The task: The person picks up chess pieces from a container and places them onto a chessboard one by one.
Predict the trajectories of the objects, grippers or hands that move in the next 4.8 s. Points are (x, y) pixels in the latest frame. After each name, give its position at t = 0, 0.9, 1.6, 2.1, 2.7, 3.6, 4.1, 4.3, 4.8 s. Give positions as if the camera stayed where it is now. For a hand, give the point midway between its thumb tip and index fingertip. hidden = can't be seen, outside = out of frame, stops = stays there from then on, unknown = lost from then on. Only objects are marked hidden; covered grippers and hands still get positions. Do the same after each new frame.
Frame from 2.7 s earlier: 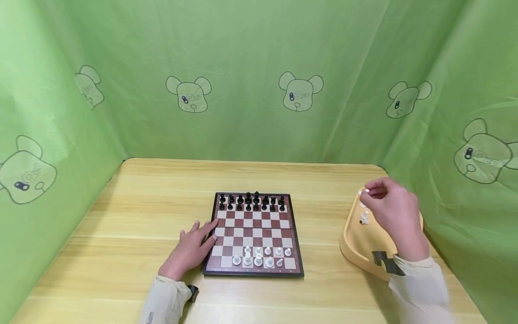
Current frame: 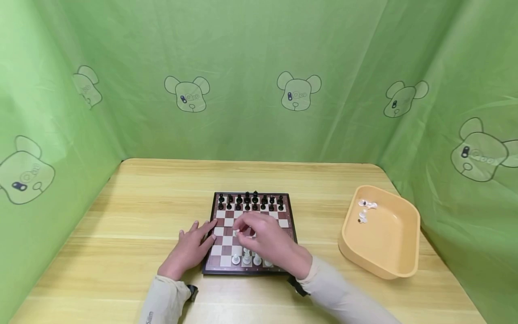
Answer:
white chess pawn: (237, 232) (236, 247) stops
right hand: (249, 231) (247, 246) (248, 248) (256, 236) (330, 202) (367, 205) (370, 206) (373, 208) (377, 208)

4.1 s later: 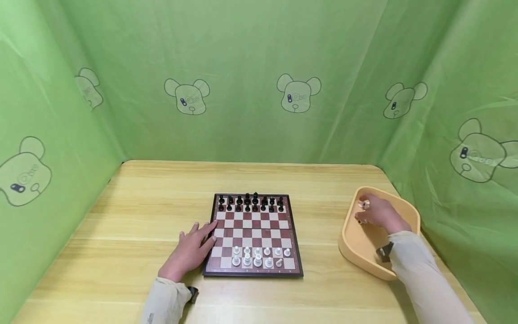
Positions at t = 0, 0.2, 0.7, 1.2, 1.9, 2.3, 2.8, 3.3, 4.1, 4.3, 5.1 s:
white chess rook: hidden (367, 207) (369, 205) (371, 206) (373, 199) (363, 187) (367, 182) (352, 198) (243, 223) (232, 230) (216, 257)
right hand: (370, 207) (373, 208) (376, 209) (377, 209) (379, 199) (373, 185) (378, 180) (373, 196) (262, 225) (248, 231) (229, 258)

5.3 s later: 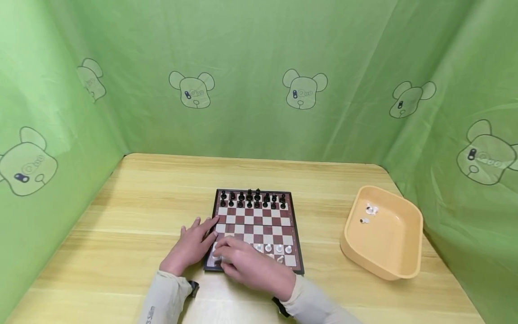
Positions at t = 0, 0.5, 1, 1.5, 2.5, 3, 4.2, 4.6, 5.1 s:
white chess pawn: hidden hidden hidden hidden hidden hidden (367, 212) (376, 204) (380, 182)
right hand: (230, 257) (230, 260) (228, 262) (234, 252) (378, 186) (376, 207) (375, 214) (382, 203) (390, 181)

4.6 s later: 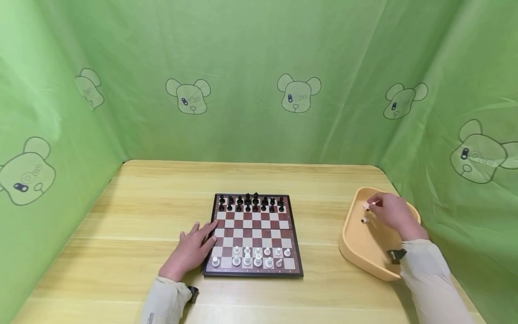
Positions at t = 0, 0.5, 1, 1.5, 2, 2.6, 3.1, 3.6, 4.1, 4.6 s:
white chess pawn: (373, 204) (376, 183) (374, 176) (349, 182) (321, 191) (281, 204) (251, 220) (231, 239) (227, 247) (226, 248)
right hand: (379, 203) (385, 182) (384, 176) (360, 183) (333, 193) (293, 205) (261, 221) (242, 237) (237, 244) (236, 245)

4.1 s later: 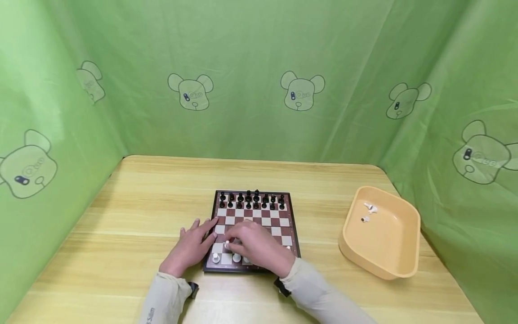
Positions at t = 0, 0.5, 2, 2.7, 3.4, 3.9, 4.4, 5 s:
right hand: (237, 241) (236, 242) (321, 201) (382, 190) (379, 210) (377, 209) (379, 209) (359, 185)

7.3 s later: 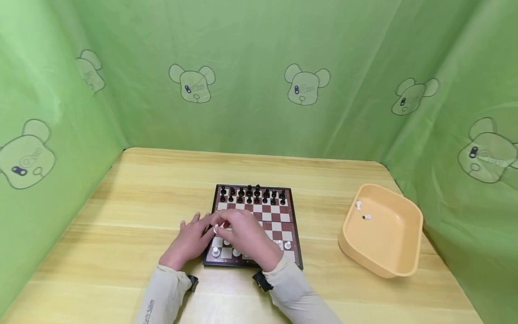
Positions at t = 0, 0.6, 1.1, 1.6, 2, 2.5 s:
white chess pawn: (216, 229) (216, 240) stops
right hand: (228, 225) (227, 236) (227, 237) (250, 208) (341, 175) (380, 184)

